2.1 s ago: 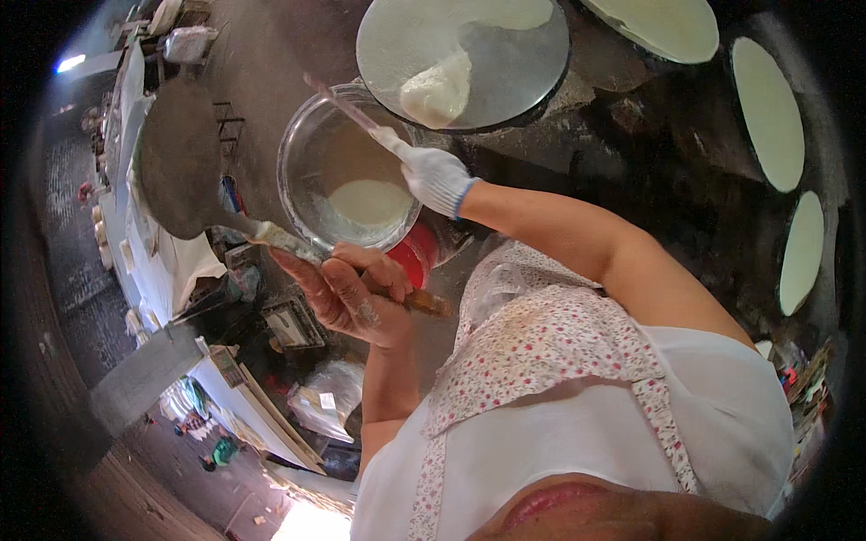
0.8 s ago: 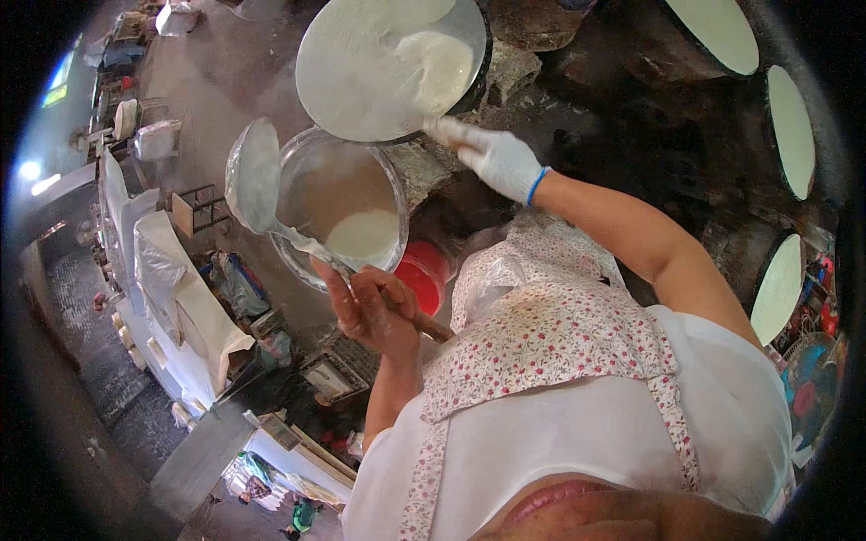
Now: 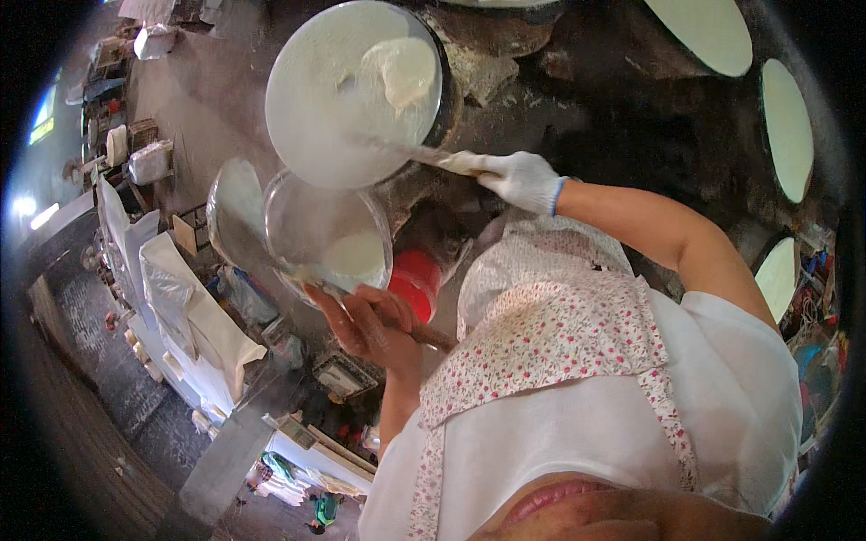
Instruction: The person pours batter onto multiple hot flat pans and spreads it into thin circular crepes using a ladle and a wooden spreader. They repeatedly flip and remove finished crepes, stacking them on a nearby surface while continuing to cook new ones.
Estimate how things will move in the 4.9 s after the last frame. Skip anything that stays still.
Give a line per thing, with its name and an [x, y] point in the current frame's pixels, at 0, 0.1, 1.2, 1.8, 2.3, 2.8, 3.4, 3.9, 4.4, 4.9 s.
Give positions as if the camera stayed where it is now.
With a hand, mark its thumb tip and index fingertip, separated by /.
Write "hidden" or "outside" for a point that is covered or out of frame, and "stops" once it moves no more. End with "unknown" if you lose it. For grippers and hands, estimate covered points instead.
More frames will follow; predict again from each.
metal ladle with wooden handle: [300, 281] [301, 277] [322, 271] [306, 188] [350, 198] [317, 284] [335, 182] [419, 25] [415, 2] [407, 2]
long flat spreader with wooden handle: [422, 154] [433, 97] [384, 71] [397, 90] [377, 114] [423, 97] [456, 82] outside outside outside
left hand: [356, 300]/[298, 284] [358, 298]/[299, 279] [371, 300]/[323, 277] [300, 194]/[292, 170] [335, 213]/[340, 191] [308, 290]/[310, 313] [313, 191]/[315, 203] [392, 43]/[405, 36] [385, 17]/[386, 27] [378, 22]/[378, 30]
right hand: [489, 182]/[465, 163] [490, 134]/[467, 113] [428, 95]/[422, 80] [457, 107]/[449, 89] [437, 130]/[425, 114] [472, 135]/[466, 112] [512, 128]/[497, 93] outside/[573, 0] outside/[603, 0] outside

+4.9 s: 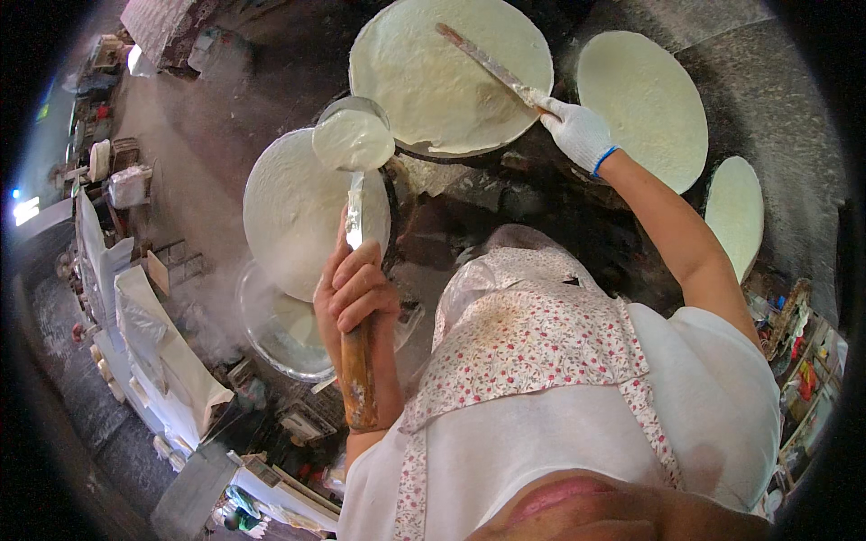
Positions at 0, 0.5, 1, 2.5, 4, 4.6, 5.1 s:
metal ladle with wooden handle: [355, 227] [347, 231] [343, 227] [344, 61] [298, 216] [336, 272] [345, 295]
long flat spreader with wooden handle: [507, 78] [501, 83] [513, 82] [513, 88] [486, 106] [463, 133] [502, 72]
left hand: [334, 240]/[333, 270] [328, 238]/[324, 268] [325, 231]/[316, 265] [330, 94]/[334, 107] [291, 238]/[301, 239] [318, 289]/[342, 242] [323, 305]/[325, 339]
right hand: [546, 116]/[535, 99] [538, 121]/[529, 103] [542, 127]/[538, 105] [557, 137]/[549, 115] [521, 145]/[515, 127] [496, 176]/[494, 153] [520, 151]/[513, 122]

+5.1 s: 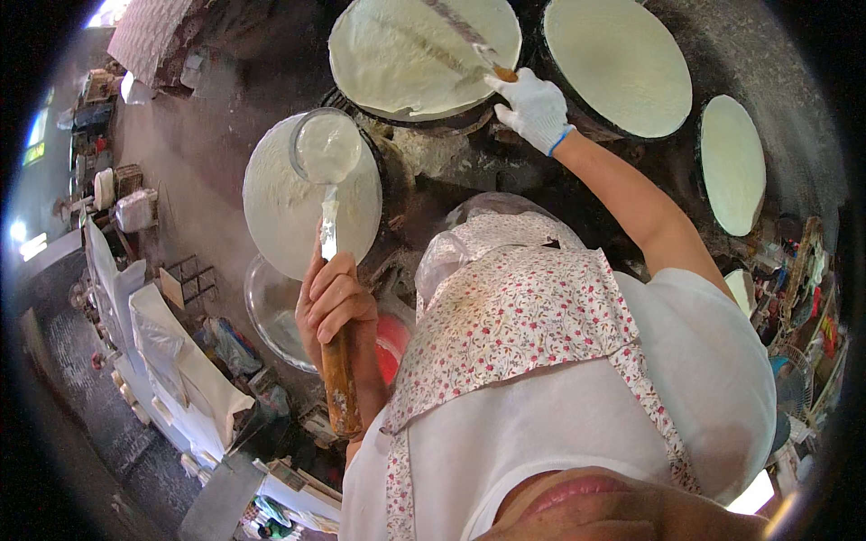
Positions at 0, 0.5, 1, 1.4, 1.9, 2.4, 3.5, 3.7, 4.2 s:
metal ladle with wooden handle: [329, 241] [354, 245] [352, 242] [347, 237] [351, 214] [346, 232] [432, 336] [490, 371] [528, 427]
long flat spreader with wooden handle: [471, 35] [453, 27] [444, 16] [477, 16] outside outside [672, 476] outside [563, 450]
thin round crepe: [424, 50] [424, 50] [424, 50] [424, 50] [424, 50] [422, 51] [641, 375] [592, 468] [558, 454]
left hand: [309, 255]/[310, 285] [336, 267]/[342, 278] [337, 264]/[343, 245] [332, 257]/[345, 211] [331, 242]/[341, 202] [333, 261]/[336, 254] [414, 330]/[406, 355] [456, 369]/[434, 399] [514, 425]/[484, 444]
right hand: [501, 107]/[490, 81] [498, 69]/[485, 61] [495, 57]/[498, 49] [509, 52]/[492, 29] [511, 3]/[513, 2] outside [652, 458]/[652, 453] [589, 538]/[591, 535] [533, 473]/[534, 476]

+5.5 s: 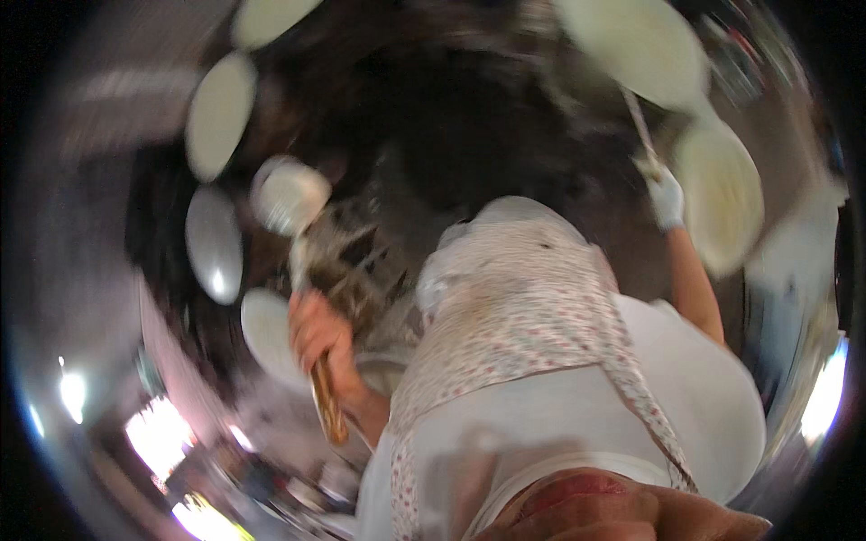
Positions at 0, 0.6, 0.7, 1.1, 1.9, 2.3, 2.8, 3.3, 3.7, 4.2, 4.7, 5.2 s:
metal ladle with wooden handle: [303, 284] [254, 326] [236, 323] [213, 285] [244, 202] [230, 274] [247, 302] [243, 307] [247, 307] [254, 302] [254, 291] [267, 285]
long flat spreader with wooden handle: [641, 130] [290, 219] [274, 236] [261, 206] [265, 160] [243, 197] [238, 182] [240, 215] [232, 228] [224, 197] [235, 237] [232, 226]
left hand: [284, 314]/[287, 343] [255, 334]/[259, 345] [237, 331]/[239, 338] [212, 291]/[204, 282] [256, 211]/[240, 202] [240, 270]/[223, 272] [260, 302]/[242, 301] [261, 308]/[245, 308] [262, 307]/[249, 309] [271, 301]/[256, 306] [268, 283]/[258, 293] [277, 276]/[268, 289]
right hand: [647, 173]/[643, 164] [332, 213]/[314, 199] [298, 223]/[284, 215] [270, 208]/[272, 201] [294, 165]/[284, 154] [267, 199]/[262, 188] [258, 188]/[255, 180] [262, 212]/[262, 206] [251, 219]/[244, 215] [245, 193]/[237, 195] [251, 216]/[248, 220] [241, 204]/[235, 209]

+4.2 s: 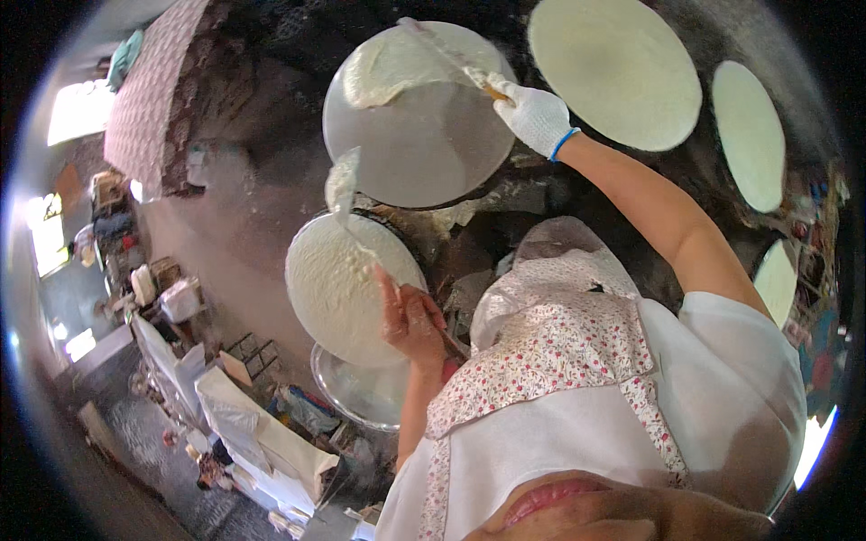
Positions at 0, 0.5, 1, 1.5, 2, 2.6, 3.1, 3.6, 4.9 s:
metal ladle with wooden handle: [374, 260] [393, 255] [417, 269] [422, 266] [423, 276] [368, 217] [426, 254] [290, 392] [378, 362]
long flat spreader with wooden handle: [460, 65] [403, 110] [432, 113] [403, 73] [399, 139] [428, 93] [495, 127] [374, 178] [492, 166]
left hand: [407, 296]/[372, 268] [432, 285]/[395, 262] [451, 291]/[412, 272] [458, 290]/[422, 273] [455, 295]/[423, 281] [396, 231]/[369, 218] [452, 285]/[424, 263] [315, 408]/[298, 366] [397, 378]/[404, 362]
right hand: [491, 107]/[474, 86] [456, 129]/[441, 117] [481, 121]/[459, 104] [447, 86]/[433, 75] [462, 134]/[448, 128] [485, 96]/[468, 85] [562, 146]/[543, 124] [402, 216]/[389, 192] [520, 213]/[511, 189]

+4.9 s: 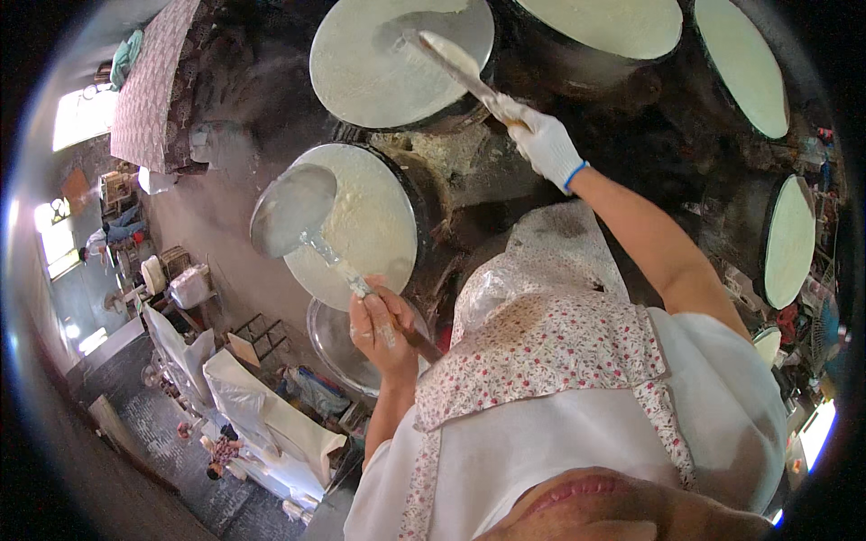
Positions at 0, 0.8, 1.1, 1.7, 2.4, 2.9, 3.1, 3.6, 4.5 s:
metal ladle with wooden handle: [349, 276] [393, 251] [400, 230] [391, 222] [391, 254] [375, 267] [376, 279] [306, 155] [347, 143]
long flat spreader with wooden handle: [474, 85] [485, 42] [480, 34] [478, 15] [471, 21] [422, 44] [458, 8] [427, 63] [440, 38]
left hand: [370, 295]/[379, 278] [419, 269]/[430, 254] [426, 252]/[435, 239] [414, 241]/[426, 231] [408, 272]/[420, 262] [395, 284]/[407, 273] [395, 294]/[407, 283] [310, 170]/[316, 142] [341, 152]/[340, 148]
right hand: [508, 130]/[496, 109] [523, 87]/[505, 65] [516, 71]/[503, 50] [503, 52]/[500, 36] [504, 39]/[487, 25] [466, 71]/[461, 61] [488, 41]/[481, 28] [482, 84]/[473, 69] [485, 61]/[481, 56]

